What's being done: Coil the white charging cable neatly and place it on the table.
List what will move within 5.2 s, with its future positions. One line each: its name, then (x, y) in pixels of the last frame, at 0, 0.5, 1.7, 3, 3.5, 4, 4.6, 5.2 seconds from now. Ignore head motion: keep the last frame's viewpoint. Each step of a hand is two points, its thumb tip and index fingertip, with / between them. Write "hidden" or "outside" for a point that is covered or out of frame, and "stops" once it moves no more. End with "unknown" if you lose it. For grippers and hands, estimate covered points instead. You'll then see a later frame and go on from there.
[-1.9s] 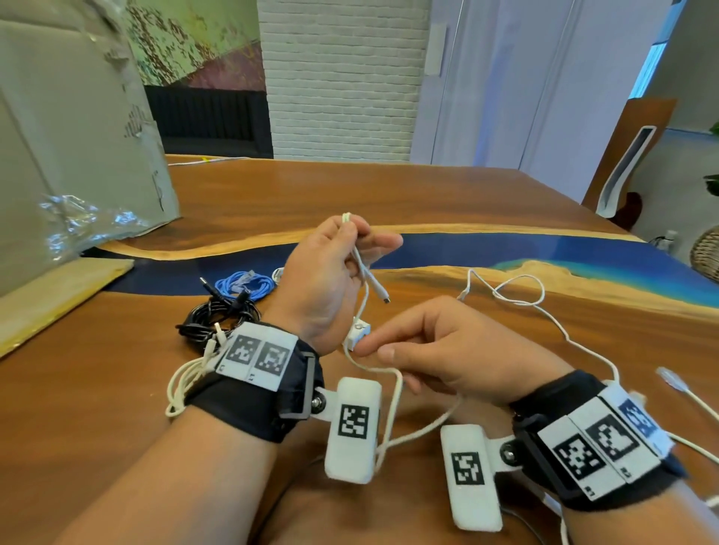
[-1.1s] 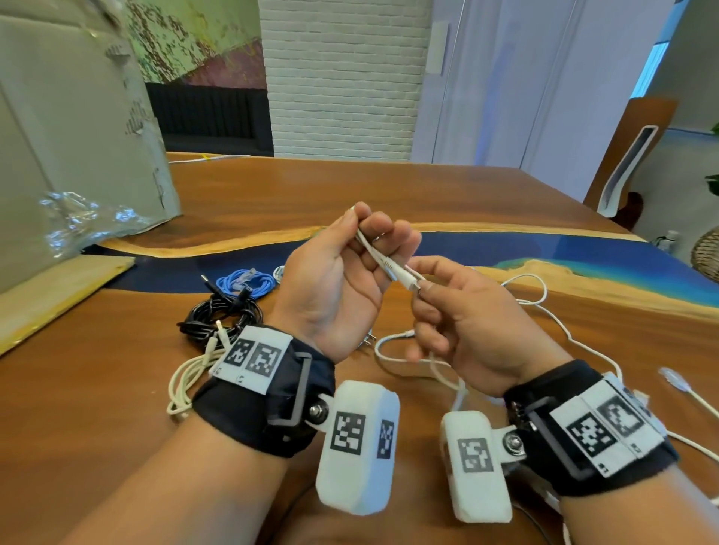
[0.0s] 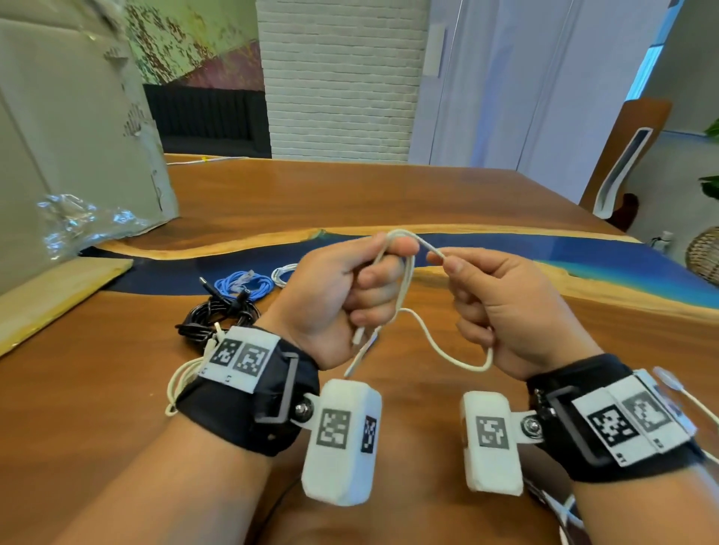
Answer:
white charging cable: (404, 303) (381, 299) (411, 269) (448, 364) (423, 309) (413, 275) (414, 288) (411, 273)
left hand: (384, 235)/(412, 250) (359, 227)/(380, 225) (388, 237)/(419, 251) (404, 279)/(397, 310) (416, 269)/(416, 293) (382, 237)/(387, 250) (388, 249)/(390, 261) (393, 248)/(393, 259)
right hand: (449, 264)/(430, 263) (377, 321)/(378, 347) (436, 271)/(412, 258) (408, 283)/(397, 310) (439, 263)/(428, 293) (432, 282)/(414, 282) (443, 271)/(431, 264) (410, 285)/(407, 260)

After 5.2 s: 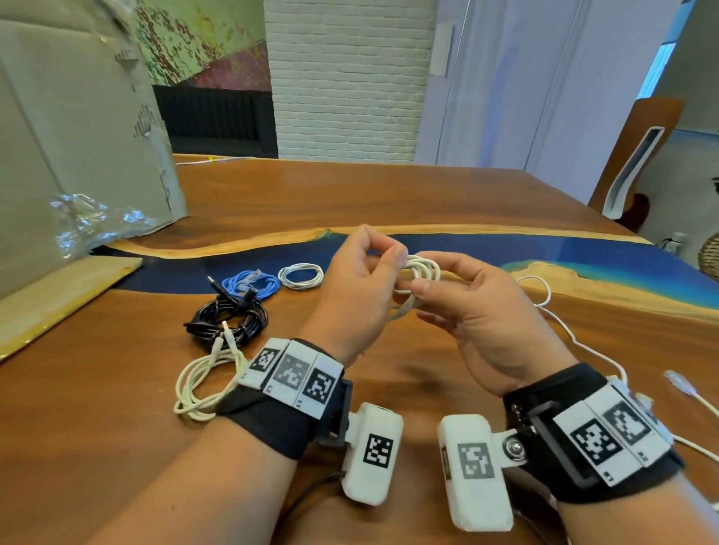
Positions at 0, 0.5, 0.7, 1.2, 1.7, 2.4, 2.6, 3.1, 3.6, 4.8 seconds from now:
white charging cable: (418, 273) (416, 276) (401, 264) (397, 271) (392, 286) (398, 274) (402, 272) (391, 266) (413, 270) (419, 271)
left hand: (401, 248)/(401, 259) (392, 244)/(394, 255) (371, 231)/(376, 244) (380, 238)/(407, 242) (372, 251)/(395, 262) (372, 232)/(399, 243) (372, 231)/(402, 243) (369, 226)/(399, 249) (399, 259)/(414, 236) (401, 261)/(413, 237)
right hand: (417, 285)/(414, 260) (399, 307)/(402, 268) (408, 298)/(411, 279) (428, 277)/(410, 244) (433, 275)/(408, 283) (430, 271)/(416, 268) (427, 270)/(411, 264) (398, 283)/(387, 268) (429, 272)/(430, 259) (418, 287)/(427, 259)

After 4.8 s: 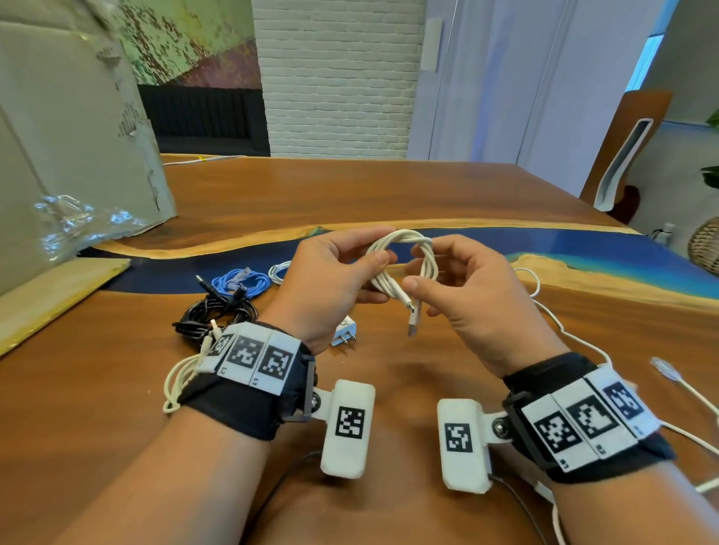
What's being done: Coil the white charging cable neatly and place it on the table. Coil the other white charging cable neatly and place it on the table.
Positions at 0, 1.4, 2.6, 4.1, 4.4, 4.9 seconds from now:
white charging cable: (404, 264) (290, 303) stops
white charging cable: (536, 301) (536, 301) (536, 301) (422, 187) (423, 246) (451, 285)
thick white cable with clear plugs: (685, 435) (685, 435) (685, 435) (535, 404) (491, 317) (511, 359)
left hand: (387, 255)/(399, 231) (290, 290)/(296, 282) (358, 250)/(371, 256) (386, 238)/(344, 168) (372, 249)/(399, 239) (414, 263)/(444, 282)
right hand: (405, 280)/(413, 253) (419, 262)/(419, 250) (555, 202)/(556, 207) (457, 192)/(452, 198) (463, 245)/(442, 251) (462, 266)/(439, 249)

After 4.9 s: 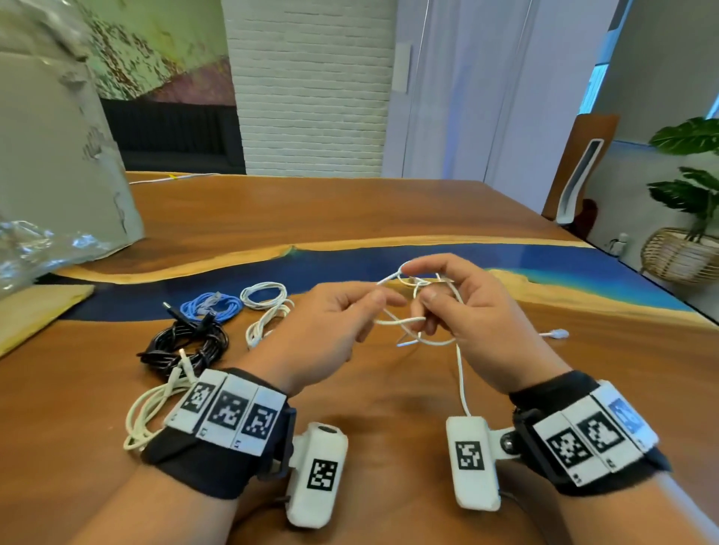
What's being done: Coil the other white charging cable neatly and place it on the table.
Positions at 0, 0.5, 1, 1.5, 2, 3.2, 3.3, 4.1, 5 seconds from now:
white charging cable: (413, 309) (418, 283) (430, 265) (413, 246) (436, 251) (412, 233) (420, 232) (409, 262) (384, 321)
thick white cable with clear plugs: (462, 382) (467, 370) (457, 353) stops
left hand: (379, 288)/(409, 305) (341, 285)/(367, 271) (328, 269)/(346, 260) (299, 237)/(314, 224) (342, 265)/(360, 257) (313, 253)/(329, 244) (324, 263)/(351, 255) (341, 256)/(366, 278) (356, 282)/(352, 314)
right hand: (425, 289)/(404, 273) (479, 263)/(465, 252) (536, 244)/(540, 225) (481, 283)/(469, 303) (494, 274)/(463, 293) (488, 261)/(476, 288) (461, 283)/(471, 304) (430, 280)/(407, 299) (419, 279)/(420, 240)

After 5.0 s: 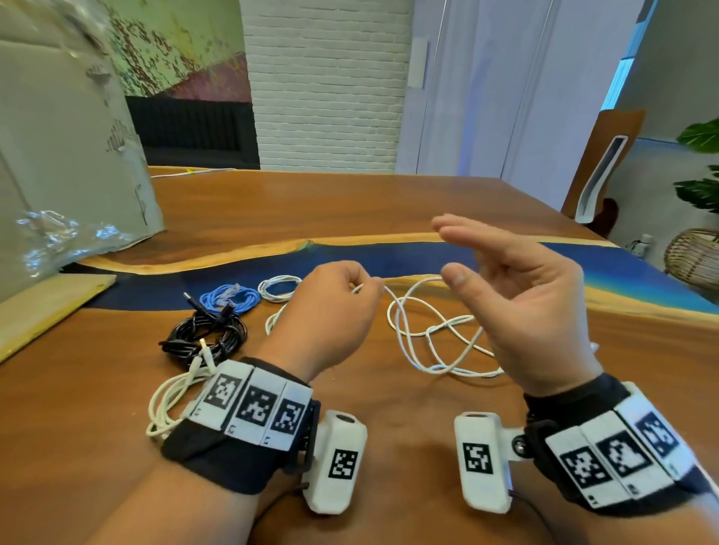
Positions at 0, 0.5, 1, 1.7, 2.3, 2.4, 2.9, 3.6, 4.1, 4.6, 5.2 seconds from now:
white charging cable: (407, 315) (375, 334) (370, 316) (403, 278) (409, 312) (412, 304) (372, 306) (417, 311) (405, 297) (408, 293) (400, 290)
left hand: (378, 275)/(373, 308) (339, 244)/(352, 260) (303, 214)/(329, 199) (376, 252)/(414, 262) (402, 309)/(425, 338) (400, 302)/(413, 336) (351, 238)/(388, 236) (405, 275)/(407, 326) (381, 253)/(382, 300) (383, 254)/(389, 299) (372, 250)/(386, 292)
right hand: (445, 272)/(448, 232) (401, 347)/(371, 340) (399, 329)/(373, 337) (425, 294)/(401, 294) (439, 288)/(423, 317) (444, 281)/(433, 305) (385, 348)/(368, 364) (447, 290)/(434, 285) (419, 293)/(386, 296) (380, 322)/(392, 334) (426, 278)/(425, 272)

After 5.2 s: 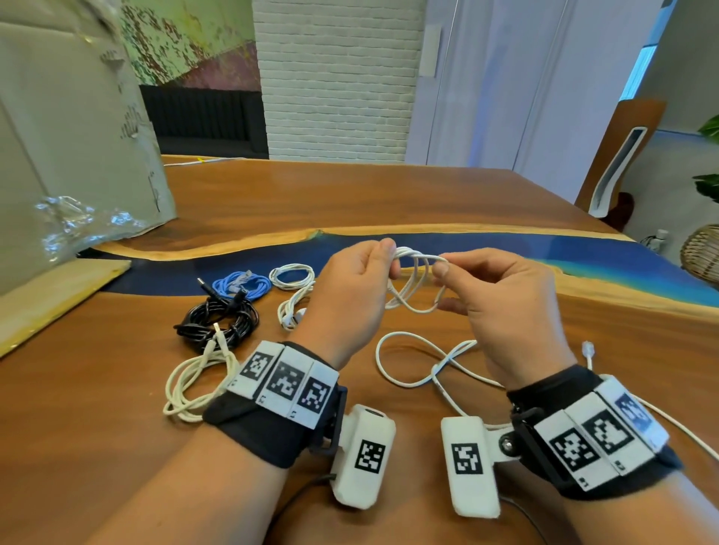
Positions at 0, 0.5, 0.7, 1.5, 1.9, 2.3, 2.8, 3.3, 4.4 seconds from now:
white charging cable: (412, 278) (416, 267) (415, 268) (416, 264) (402, 265) (405, 261) (406, 252) (416, 251) (424, 252)
left hand: (385, 237)/(399, 279) (381, 225)/(399, 259) (378, 227)/(399, 264) (383, 231)/(401, 272) (370, 226)/(387, 271) (367, 229)/(382, 261) (373, 225)/(396, 255) (382, 231)/(407, 253) (397, 241)/(412, 253)
right hand: (439, 266)/(438, 260) (426, 277)/(423, 272) (427, 286)/(409, 281) (421, 287)/(413, 276) (431, 279)/(429, 269) (441, 270)/(427, 266) (433, 266)/(416, 265) (444, 253)/(450, 233) (448, 276)/(459, 246)

